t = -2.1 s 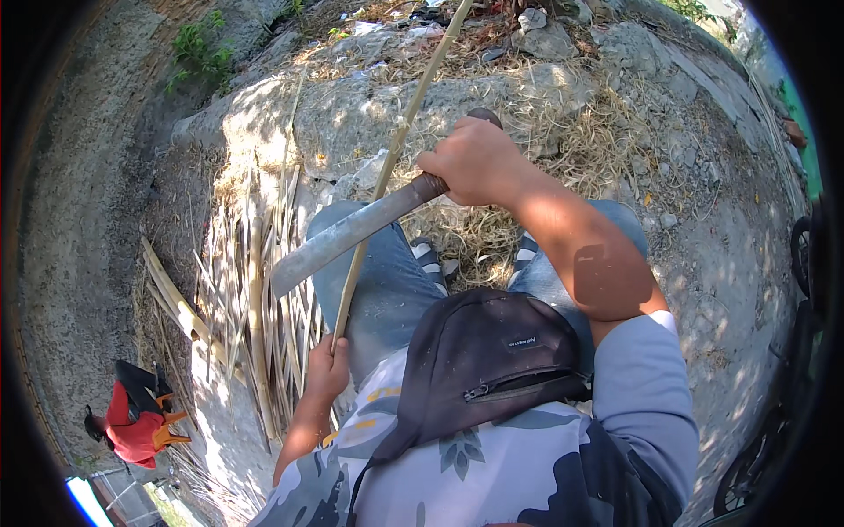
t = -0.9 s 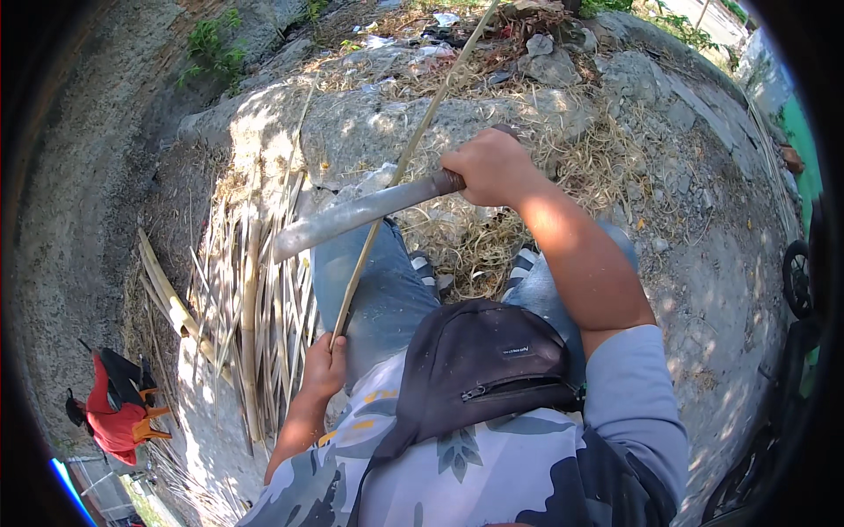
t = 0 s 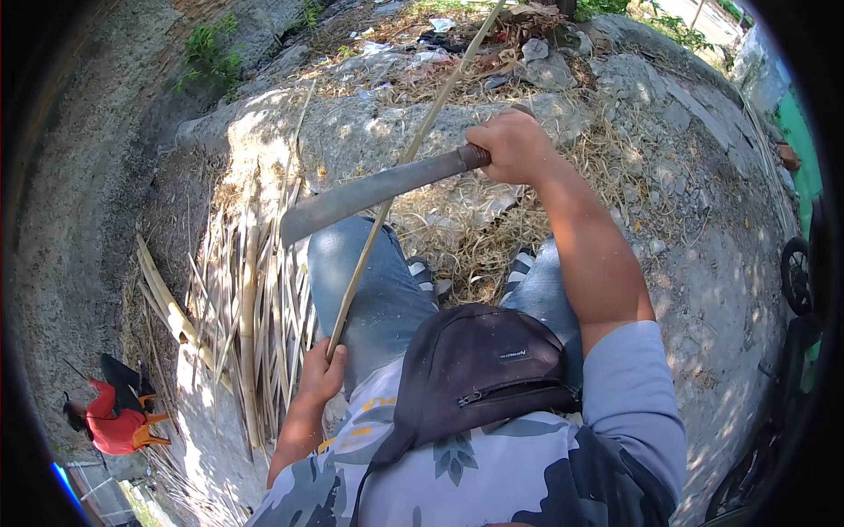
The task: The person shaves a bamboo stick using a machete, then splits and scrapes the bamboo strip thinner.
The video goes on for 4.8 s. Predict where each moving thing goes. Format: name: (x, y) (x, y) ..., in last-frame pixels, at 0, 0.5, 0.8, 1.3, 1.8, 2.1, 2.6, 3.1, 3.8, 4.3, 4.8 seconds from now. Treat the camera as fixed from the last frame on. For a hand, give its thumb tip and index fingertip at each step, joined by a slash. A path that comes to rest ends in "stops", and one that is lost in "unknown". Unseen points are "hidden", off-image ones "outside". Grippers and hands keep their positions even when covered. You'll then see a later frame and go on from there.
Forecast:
machete with brown handle: (402, 178) (394, 176) (422, 102) (391, 202) (391, 194) (458, 67) (420, 143) (440, 113) (469, 88) (469, 81) (517, 49)
long thin bamboo strip: (388, 202) (388, 198) (393, 187) (395, 175) (377, 218) (391, 202) (398, 196) (405, 189) (413, 182) (412, 176) (422, 178)
left hand: (341, 344)/(337, 358) (338, 339)/(337, 356) (339, 341)/(337, 356) (330, 353)/(330, 366) (327, 367)/(324, 379) (328, 364)/(326, 375) (327, 365)/(323, 373) (327, 361)/(322, 367) (325, 360)/(322, 365) (325, 355)/(321, 362) (323, 348)/(318, 359)
right hand: (486, 160)/(481, 150) (473, 171)/(471, 161) (494, 147)/(496, 138) (470, 171)/(464, 157) (479, 175)/(473, 165) (518, 133)/(522, 123) (509, 144)/(506, 131) (523, 129)/(526, 119) (550, 121)/(547, 109) (547, 122)/(547, 110) (563, 117)/(566, 106)

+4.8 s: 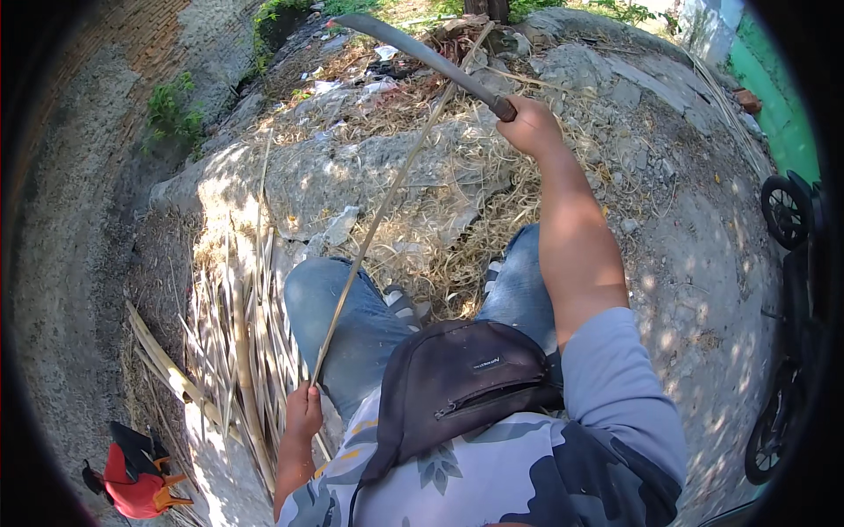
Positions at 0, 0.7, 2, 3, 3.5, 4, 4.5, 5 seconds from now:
machete with brown handle: (446, 69) (446, 71) (521, 69) (324, 237) (320, 207) (348, 160) (376, 108) (331, 202)
long thin bamboo strip: (381, 211) (383, 205) (383, 199) (332, 201) (329, 224) (347, 206) (351, 199) (333, 220)
left hand: (316, 387)/(314, 398) (315, 384)/(314, 396) (316, 383)/(316, 394) (327, 309)/(323, 328) (321, 307)/(322, 324) (327, 306)/(324, 325) (334, 309)/(323, 328) (337, 314)/(324, 330)
right hand: (502, 124)/(504, 113) (507, 117)/(510, 109) (527, 125)/(535, 126) (396, 207)/(391, 194) (399, 195)/(397, 182) (422, 176)/(422, 166) (441, 150)/(440, 140) (409, 188)/(407, 180)

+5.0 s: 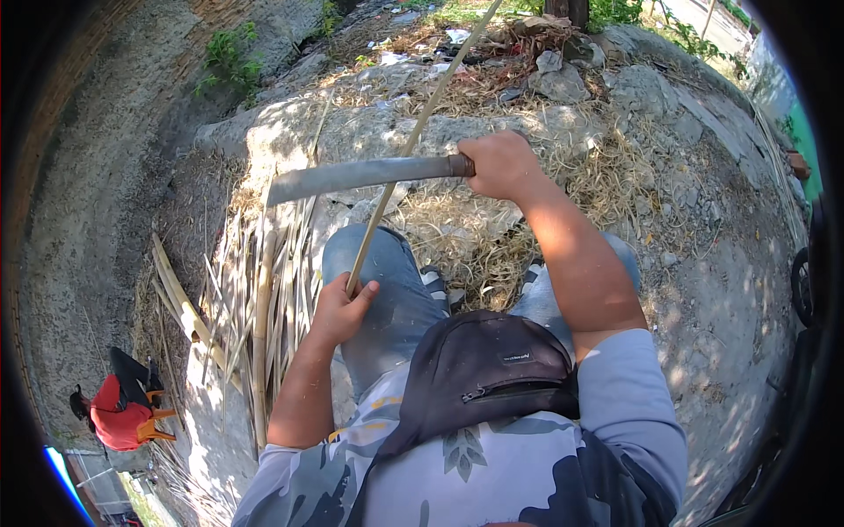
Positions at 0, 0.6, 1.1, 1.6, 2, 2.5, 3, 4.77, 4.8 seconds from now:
machete with brown handle: (393, 170) (381, 218) (398, 157) (387, 173) (405, 130) (375, 225) (380, 171) (418, 115) (417, 117)
left hand: (375, 283)/(358, 297) (382, 285)/(361, 297) (386, 294)/(363, 296) (383, 292)/(359, 292) (386, 294)/(360, 297) (385, 294)/(361, 293) (382, 293)/(358, 292) (348, 286)/(359, 308) (347, 286)/(359, 308)
right hand: (474, 172)/(474, 164) (455, 194)/(454, 187) (477, 177)/(477, 164) (469, 181)/(471, 171) (475, 171)/(476, 161) (444, 204)/(441, 195) (460, 185)/(459, 175) (480, 172)/(480, 160) (479, 173)/(480, 161)

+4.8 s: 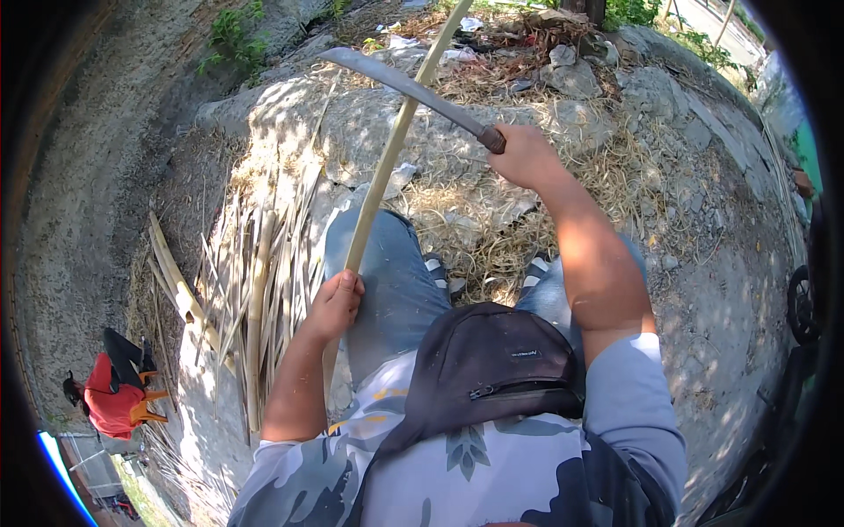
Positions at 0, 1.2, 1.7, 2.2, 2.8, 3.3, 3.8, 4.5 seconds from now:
machete with brown handle: (429, 99) (447, 85) (425, 115) (419, 146) (404, 171) (432, 113) (427, 116) (421, 105)
long thin bamboo strip: (384, 171) (413, 174) (417, 167) (406, 172) (410, 154) (413, 175) (398, 177) (389, 174)
left hand: (348, 269)/(359, 293) (383, 298)/(360, 299) (375, 301)/(358, 305) (345, 294)/(350, 272) (346, 289)/(356, 273) (350, 291)/(356, 280) (378, 318)/(361, 320) (373, 325)/(360, 305)
right hand: (490, 160)/(491, 148) (512, 142)/(510, 135) (509, 150)/(506, 141) (503, 156)/(502, 144) (488, 169)/(486, 157) (512, 152)/(508, 141) (509, 150)/(507, 140) (484, 156)/(485, 144)

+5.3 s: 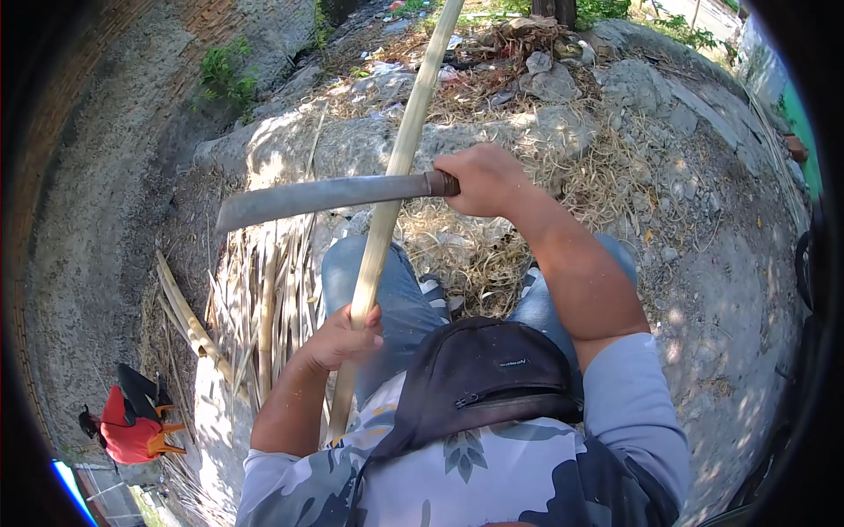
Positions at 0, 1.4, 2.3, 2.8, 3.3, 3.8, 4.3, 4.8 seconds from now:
machete with brown handle: (369, 190) (380, 190) (364, 249) (372, 239) (406, 134) (398, 137) (401, 127) (360, 254)
long thin bamboo strip: (386, 213) (377, 167) (371, 207) (398, 200) (384, 205) (345, 199) (385, 207) (387, 200)
left hand: (384, 344)/(366, 324) (372, 333)/(354, 327) (375, 334)/(353, 326) (377, 341)/(355, 337) (355, 341)/(340, 338) (331, 330)/(324, 339) (337, 340)/(327, 350) (344, 332)/(335, 342)
right hand: (452, 189)/(454, 176) (466, 190)/(462, 176) (440, 210)/(437, 201) (444, 217)/(438, 208) (476, 173)/(479, 163) (477, 173)/(474, 161) (468, 173)/(470, 165) (437, 222)/(436, 211)

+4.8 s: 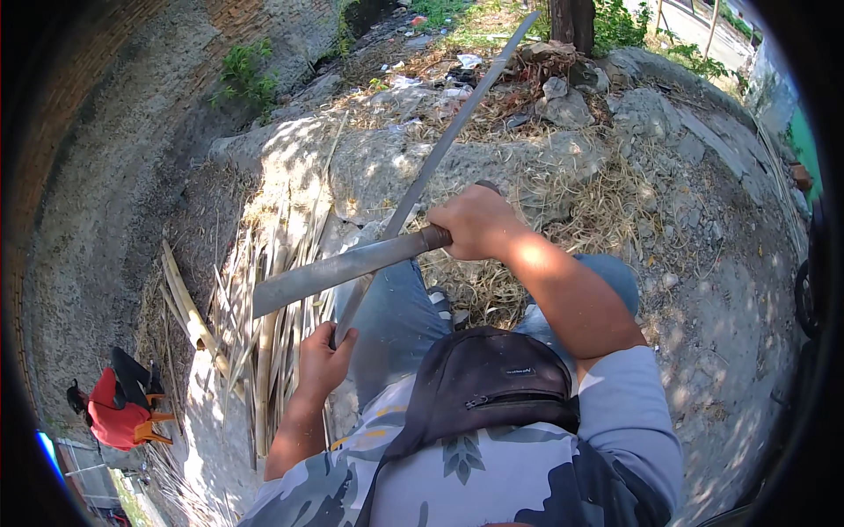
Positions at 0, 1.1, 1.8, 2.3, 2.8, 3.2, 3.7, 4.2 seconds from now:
machete with brown handle: (376, 257) (616, 91) (620, 90) (612, 93) (596, 98) (590, 86) (582, 97) (573, 109)
long thin bamboo strip: (405, 208) (438, 212) (383, 194) (322, 174) (320, 200) (345, 172) (463, 177) (497, 198)
left hand: (353, 332)/(343, 341) (351, 335)/(334, 337) (333, 321)/(311, 327) (309, 304)/(294, 318) (306, 333)/(295, 347) (319, 309)/(308, 323) (387, 299)/(383, 288) (396, 292)/(391, 278)
right hand: (452, 232)/(452, 222) (571, 134)/(578, 144) (581, 140)/(588, 152) (572, 130)/(574, 140) (565, 133)/(570, 148) (561, 134)/(565, 144) (545, 136)/(546, 150) (534, 152)/(540, 166)

